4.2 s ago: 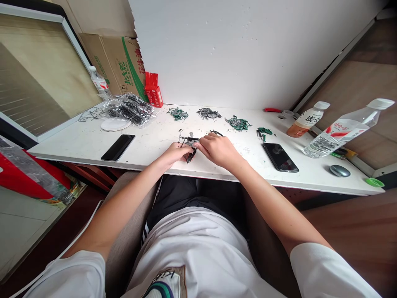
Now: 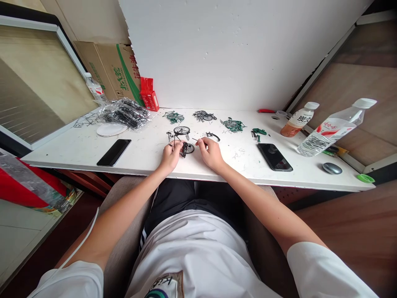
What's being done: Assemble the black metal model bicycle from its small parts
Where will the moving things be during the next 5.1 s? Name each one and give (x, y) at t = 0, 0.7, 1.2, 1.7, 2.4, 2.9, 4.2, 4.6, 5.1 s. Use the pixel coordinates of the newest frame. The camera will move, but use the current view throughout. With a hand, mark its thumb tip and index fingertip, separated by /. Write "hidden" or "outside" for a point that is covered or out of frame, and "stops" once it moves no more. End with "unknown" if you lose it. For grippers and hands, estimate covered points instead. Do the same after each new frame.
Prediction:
black metal model bicycle: (182, 141) (189, 142) (188, 141) (191, 143) (193, 144) (187, 141) (181, 139) (184, 140) (187, 138)
left hand: (183, 141)/(185, 143) (185, 147)/(189, 145) (187, 147)/(185, 143) (187, 150)/(188, 145) (188, 152)/(190, 146) (191, 146)/(186, 141) (184, 143)/(182, 138) (185, 144)/(182, 140) (185, 144)/(176, 140)
right hand: (199, 139)/(196, 147) (197, 148)/(196, 150) (192, 146)/(193, 148) (192, 145)/(191, 144) (193, 148)/(191, 146) (191, 147)/(191, 146) (190, 148)/(189, 151) (188, 151)/(189, 153) (188, 148)/(191, 149)

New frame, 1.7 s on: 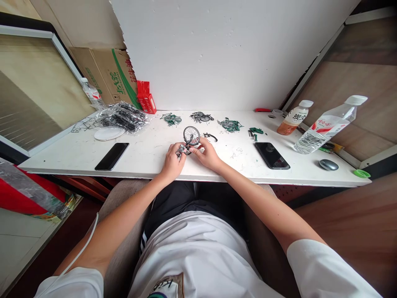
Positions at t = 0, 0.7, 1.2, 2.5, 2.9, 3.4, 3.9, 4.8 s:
black metal model bicycle: (188, 144) (190, 145) (185, 143) (178, 141) (181, 142) (184, 140) (183, 137) (180, 138)
left hand: (184, 151)/(186, 147) (186, 153)/(188, 147) (188, 148)/(184, 143) (182, 145)/(180, 139) (182, 146)/(180, 141) (183, 146)/(174, 141) (190, 149)/(186, 142) (186, 145)/(182, 141)
right hand: (189, 147)/(189, 145) (190, 149)/(189, 147) (189, 148)/(189, 148) (187, 149)/(187, 152) (185, 152)/(187, 154) (185, 150)/(189, 151) (189, 150)/(190, 152) (188, 149)/(187, 151)

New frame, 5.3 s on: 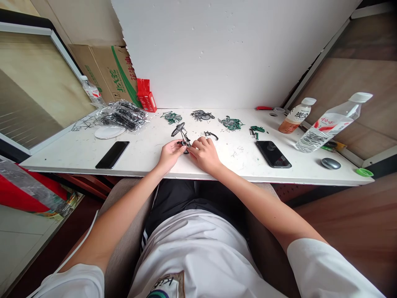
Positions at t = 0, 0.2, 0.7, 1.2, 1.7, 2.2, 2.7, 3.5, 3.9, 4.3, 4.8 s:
right hand: (190, 149)/(188, 152) (191, 149)/(192, 154) (191, 151)/(190, 152) (190, 153)/(189, 154) (190, 154)/(189, 154) (189, 153)/(188, 154) (187, 152)/(186, 153) (197, 149)/(198, 148) (201, 142)/(203, 144) (209, 140)/(210, 142) (204, 151)/(205, 148)

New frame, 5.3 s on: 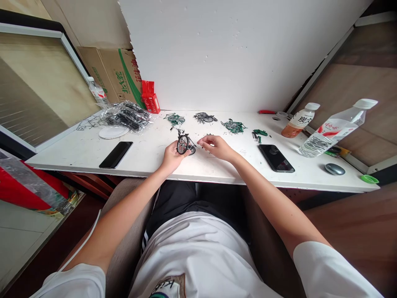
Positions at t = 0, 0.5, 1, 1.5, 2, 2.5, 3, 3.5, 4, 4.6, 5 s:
left hand: (193, 150)/(188, 144) (193, 149)/(188, 145) (193, 150)/(190, 144) (192, 147)/(190, 144) (188, 144)/(185, 142) (188, 145)/(185, 142) (188, 145)/(186, 142) (188, 144)/(184, 142) (187, 145)/(184, 142) (183, 143)/(180, 140) (184, 144)/(181, 140)
right hand: (199, 143)/(199, 146) (193, 147)/(193, 147) (193, 149)/(192, 149) (192, 150)/(190, 149) (209, 140)/(209, 143) (219, 151)/(216, 152) (218, 153)/(214, 154) (208, 143)/(204, 141) (201, 147)/(198, 146) (216, 138)/(213, 127) (228, 132)/(223, 127)

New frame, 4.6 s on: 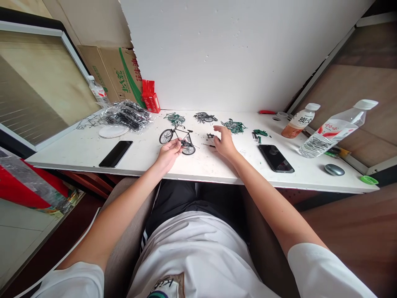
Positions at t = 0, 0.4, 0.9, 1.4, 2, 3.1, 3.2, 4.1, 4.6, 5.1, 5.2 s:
curved black model fender: (212, 136) (212, 136) (214, 135) (237, 115) (211, 142) hidden hidden (210, 143) stops
right hand: (216, 138)/(213, 127) (228, 132)/(223, 127) (219, 138)/(219, 139) (236, 118)/(238, 121) (214, 139)/(217, 145) (200, 133)/(199, 135) (200, 133)/(200, 135) (189, 145)/(186, 144) stops

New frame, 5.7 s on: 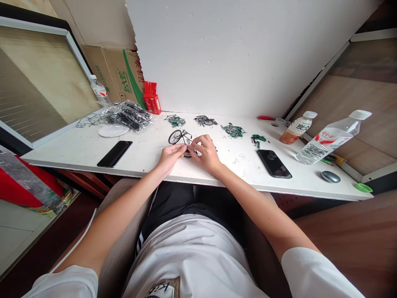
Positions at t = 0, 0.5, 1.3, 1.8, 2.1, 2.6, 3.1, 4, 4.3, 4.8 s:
right hand: (189, 148)/(186, 149) (189, 148)/(187, 149) (189, 148)/(186, 148) (190, 148)/(186, 147) (196, 142)/(191, 141) (216, 143)/(211, 145) (214, 145)/(213, 146) (210, 144)/(218, 148) (210, 150)/(217, 150) (216, 152)/(217, 153)

